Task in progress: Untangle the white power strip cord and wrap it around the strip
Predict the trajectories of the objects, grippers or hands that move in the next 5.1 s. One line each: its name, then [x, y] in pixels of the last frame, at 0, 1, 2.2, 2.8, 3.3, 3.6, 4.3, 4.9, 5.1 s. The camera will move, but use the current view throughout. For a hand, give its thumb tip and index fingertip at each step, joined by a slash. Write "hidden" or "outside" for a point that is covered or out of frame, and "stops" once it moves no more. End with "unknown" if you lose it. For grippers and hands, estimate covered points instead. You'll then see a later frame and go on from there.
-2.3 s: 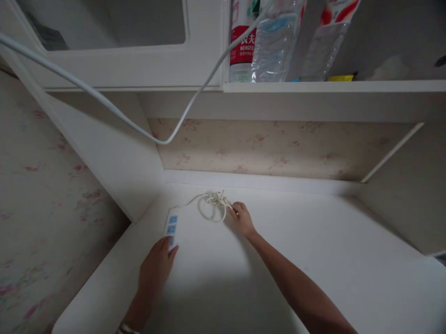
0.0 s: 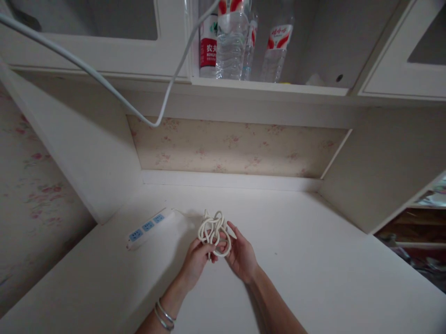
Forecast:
left hand: [216, 245]/[218, 238] [203, 230]/[189, 229] [207, 233]/[207, 244] [212, 236]/[208, 249] [212, 237]/[210, 248] [209, 235]/[206, 249] [209, 234]/[208, 238] [216, 240]/[216, 242] [215, 238]/[215, 238]
right hand: [234, 228]/[225, 223] [231, 230]/[229, 224] [234, 230]/[239, 228] [219, 239]/[223, 230] [217, 240]/[224, 231] [236, 229]/[241, 235] [229, 233]/[228, 232] [219, 243]/[214, 241] [220, 243]/[211, 241]

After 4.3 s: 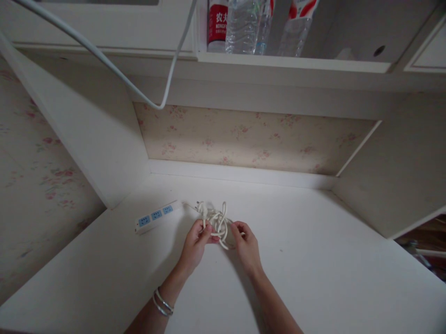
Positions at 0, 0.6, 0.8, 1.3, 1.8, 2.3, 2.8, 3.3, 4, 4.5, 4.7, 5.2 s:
left hand: [212, 225]/[211, 229] [219, 231]/[219, 234] [218, 229]/[218, 230] [216, 229]/[215, 243] [215, 228]/[215, 244] [218, 230]/[212, 250] [217, 229]/[221, 241] [216, 229]/[219, 229] [205, 227]/[212, 219] [213, 230]/[211, 224] [213, 229]/[212, 223] [212, 230]/[217, 223]
right hand: [233, 226]/[232, 225] [222, 235]/[216, 233] [223, 235]/[213, 233] [220, 238]/[217, 235] [225, 235]/[219, 227] [221, 236]/[222, 230] [222, 233]/[220, 229] [223, 234]/[216, 226] [226, 230]/[224, 221] [223, 233]/[219, 233] stops

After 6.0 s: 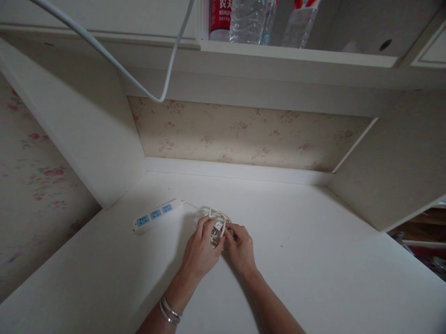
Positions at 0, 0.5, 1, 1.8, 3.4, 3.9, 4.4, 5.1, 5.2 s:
white power strip with cord: [217, 222] [213, 219] [215, 220] [216, 227] [215, 233] [212, 228] [212, 236] stops
left hand: [219, 236]/[218, 222] [212, 231]/[215, 221] [219, 235]/[223, 233] [211, 223]/[213, 222] [213, 226]/[212, 217] [204, 221]/[206, 218] unknown

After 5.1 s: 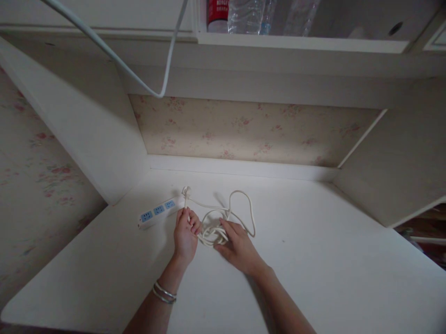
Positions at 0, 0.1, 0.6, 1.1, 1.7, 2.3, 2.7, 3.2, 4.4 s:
white power strip with cord: [213, 231] [213, 231] [217, 222] [221, 218] [222, 212] [219, 214] [217, 212] [221, 213] [222, 227]
left hand: [190, 208]/[191, 217] [191, 209]/[191, 217] [196, 211]/[196, 215] [210, 218]/[209, 219] [221, 227]/[223, 226] [212, 220]/[213, 219] [197, 211]/[198, 216] [219, 224]/[217, 234] [210, 232]/[215, 222]
right hand: [219, 247]/[220, 219] [218, 251]/[219, 220] [226, 236]/[221, 225] [229, 229]/[231, 227] [222, 236]/[217, 228] [230, 228]/[225, 227] [244, 221]/[240, 229] [254, 215]/[250, 223] [249, 215]/[249, 215]

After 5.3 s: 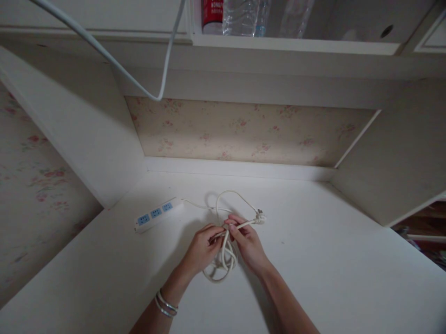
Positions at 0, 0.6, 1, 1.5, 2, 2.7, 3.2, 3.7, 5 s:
white power strip with cord: [224, 241] [218, 233] [227, 233] [224, 227] [223, 220] [219, 220] [217, 219] [213, 215] [215, 207]
left hand: [224, 234]/[230, 234] [210, 220]/[212, 222] [218, 227]/[219, 221] [219, 230]/[215, 219] [209, 222]/[212, 222] [191, 212]/[193, 220] [186, 213]/[187, 220] [189, 214]/[190, 222] [185, 213]/[186, 220]
right hand: [233, 225]/[229, 217] [246, 212]/[238, 214] [241, 218]/[243, 214] [232, 224]/[230, 218] [235, 224]/[235, 216] [246, 219]/[245, 210] [243, 220]/[242, 216] [232, 226]/[234, 215] [230, 231]/[229, 229]

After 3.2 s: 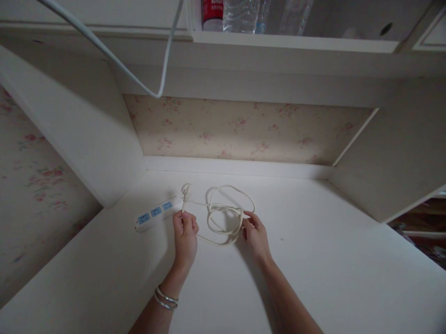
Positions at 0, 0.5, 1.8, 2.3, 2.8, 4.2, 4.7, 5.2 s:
white power strip with cord: [217, 217] [213, 213] [215, 206] [220, 213] [220, 212] [222, 224] [221, 224] [220, 236]
left hand: [187, 211]/[188, 218] [189, 212]/[191, 220] [185, 211]/[187, 218] [193, 213]/[196, 214] [203, 214]/[205, 217] [213, 226]/[214, 236] [212, 224]/[213, 234] [217, 226]/[220, 230]
right hand: [243, 218]/[242, 214] [232, 224]/[235, 213] [230, 229]/[229, 227] [243, 214]/[241, 227] [253, 211]/[250, 219] [247, 213]/[242, 221] [242, 216]/[239, 216] [236, 222]/[235, 235]

